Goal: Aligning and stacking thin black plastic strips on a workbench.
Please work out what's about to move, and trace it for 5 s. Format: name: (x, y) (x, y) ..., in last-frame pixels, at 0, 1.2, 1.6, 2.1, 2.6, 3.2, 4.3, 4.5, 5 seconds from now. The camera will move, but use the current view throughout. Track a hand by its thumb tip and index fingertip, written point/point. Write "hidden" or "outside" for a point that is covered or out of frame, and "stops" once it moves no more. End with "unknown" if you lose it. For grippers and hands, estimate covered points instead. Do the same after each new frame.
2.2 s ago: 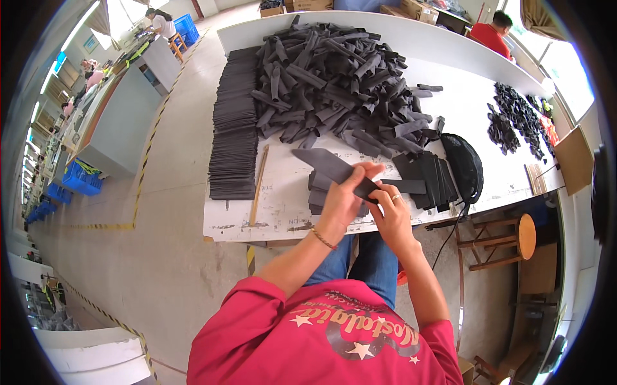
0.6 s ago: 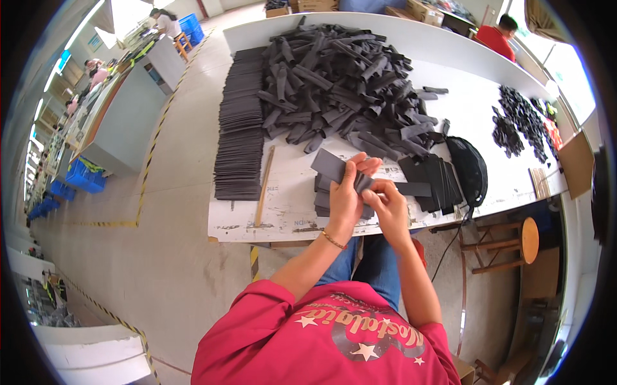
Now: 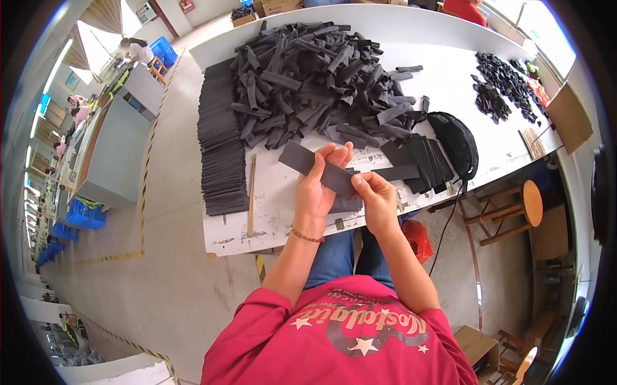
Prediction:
gray fabric sleeve: (320, 170) (333, 161) (333, 162) (328, 172) (330, 174) (329, 179) (334, 190) stops
gray fabric sleeve: hidden hidden hidden hidden hidden hidden (352, 138) (350, 134) (318, 147)
thin black plastic strip: (396, 173) (396, 173) (396, 173) (396, 173) (396, 173) (396, 173) (384, 179) (391, 164) (366, 186)
left hand: (312, 153)/(329, 143) (350, 184)/(353, 190) (354, 189)/(356, 193) (305, 165)/(307, 168) (314, 172)/(318, 175) (297, 170)/(300, 168) (347, 145)/(348, 143) (341, 139)/(341, 140) (323, 150)/(324, 150)
right hand: (355, 177)/(352, 180) (363, 177)/(358, 177) (365, 178)/(361, 178) (362, 183)/(360, 184) (362, 184)/(359, 185) (358, 173)/(359, 176) (390, 191)/(387, 180) (399, 173)/(395, 161) (360, 199)/(367, 178)

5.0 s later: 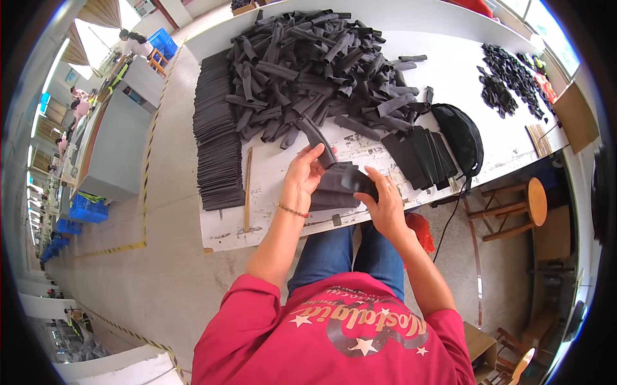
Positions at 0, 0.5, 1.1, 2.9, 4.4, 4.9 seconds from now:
gray fabric sleeve: (316, 141) (325, 153) (321, 158) hidden (320, 183) (329, 179)
left hand: (321, 144)/(323, 143) (332, 151)/(337, 151) (341, 160)/(339, 149) unknown

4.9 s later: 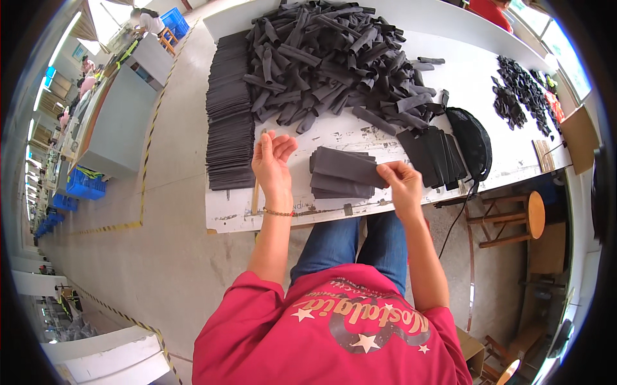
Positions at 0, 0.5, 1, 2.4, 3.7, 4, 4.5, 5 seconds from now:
gray fabric sleeve: (374, 120) (378, 120) (356, 112) (356, 142) (342, 143) (328, 143) (347, 155) (344, 154)
thin black plastic strip: hidden (422, 157) (394, 192) (398, 183) (382, 180) (373, 173) (387, 178) hidden
left hand: (263, 135)/(275, 134) (366, 113)/(361, 123) (354, 116)/(356, 118) (360, 137)/(362, 138) (372, 149)/(386, 150) (353, 141)/(370, 142) (351, 140)/(365, 135) (357, 147)/(370, 141)
right hand: (380, 166)/(379, 169) (412, 162)/(414, 157) (389, 210)/(396, 193) (392, 195)/(401, 179) (382, 191)/(391, 175) (379, 194)/(391, 179) (385, 192)/(391, 185) (380, 184)/(385, 181)

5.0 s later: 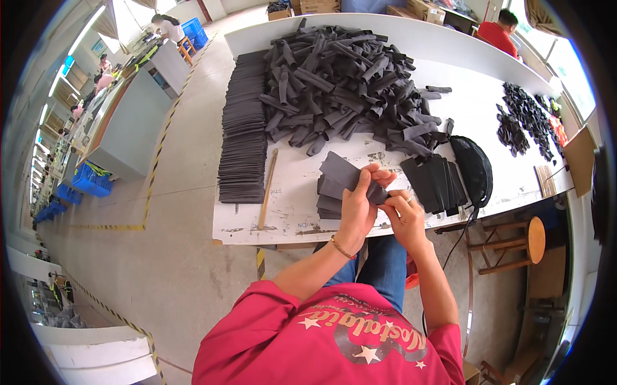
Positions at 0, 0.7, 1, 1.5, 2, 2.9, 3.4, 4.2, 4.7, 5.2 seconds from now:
gray fabric sleeve: (419, 130) (419, 130) (419, 130) (419, 130) (419, 130) (419, 130) (419, 130) (419, 130) (419, 130) (384, 142)
left hand: (364, 171)/(376, 166) (357, 168)/(371, 163) (347, 163)/(362, 156) (349, 164)/(364, 159) (337, 158)/(354, 153) (333, 170)/(330, 170) unknown
right hand: (382, 206)/(388, 204) (375, 200)/(379, 200) (387, 189)/(383, 188) (369, 202)/(378, 190) (373, 187)/(372, 183) (378, 185)/(380, 185) (382, 188)/(385, 186) (403, 191)/(405, 191) (398, 145)/(412, 143) (396, 178)/(394, 168)

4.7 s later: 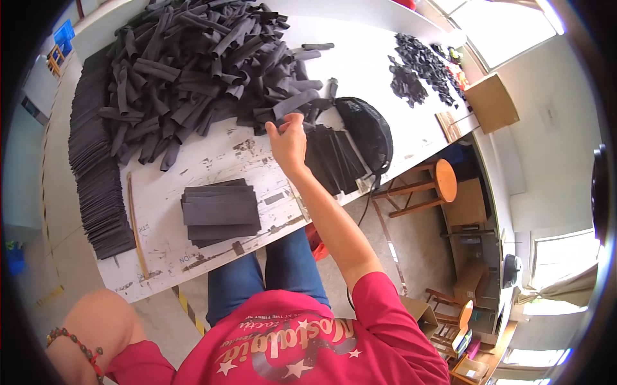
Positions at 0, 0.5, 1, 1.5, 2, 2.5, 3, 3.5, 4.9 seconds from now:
gray fabric sleeve: (296, 102) (253, 134) (238, 179) (207, 182) (201, 189) (209, 192) (210, 192) (224, 198) (217, 208)
thin black plastic strip: hidden hidden (282, 203) (293, 188) (309, 192) (272, 220) (274, 218) (279, 213) hidden
left hand: (58, 314)/(57, 288) (185, 161)/(184, 144) (235, 185)/(237, 185) (205, 181)/(213, 179) (208, 184)/(215, 180) (217, 184)/(222, 178) (218, 184)/(222, 177) (233, 192)/(234, 183) (232, 189)/(250, 180)
right hand: (275, 122)/(294, 115) (278, 172)/(273, 164) (269, 222)/(260, 212) (285, 222)/(295, 192) (316, 208)/(312, 205) (275, 235)/(282, 220) (276, 232)/(279, 218) (280, 218)/(276, 210) (269, 227)/(269, 218)

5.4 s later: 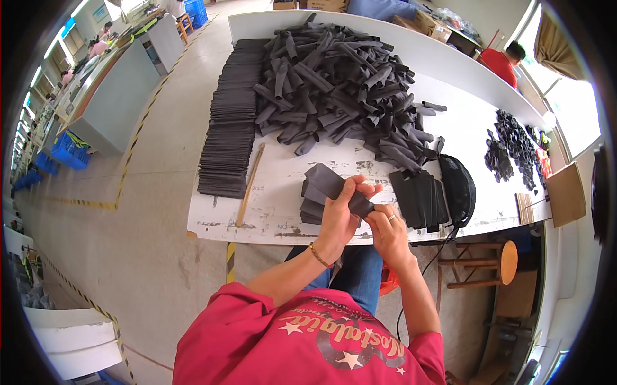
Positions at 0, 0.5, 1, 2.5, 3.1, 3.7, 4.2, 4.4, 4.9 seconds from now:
gray fabric sleeve: (338, 190) (348, 211) (340, 238) (321, 193) (322, 194) (319, 194) (317, 195) (325, 198) (337, 194)
left hand: (347, 180)/(362, 178) (365, 214)/(373, 223) (354, 252)/(355, 261) (328, 182)/(344, 182) (332, 185)/(346, 184) (329, 185)/(344, 183) (323, 180)/(342, 177) (317, 178)/(337, 174) (306, 163)/(319, 164)
right hand: (369, 221)/(371, 216) (388, 209)/(392, 195) (401, 212)/(406, 205) (347, 234)/(352, 227) (357, 226)/(358, 224) (356, 222)/(357, 220) (357, 214)/(359, 215) (358, 207)/(358, 208) (369, 196)/(366, 197)

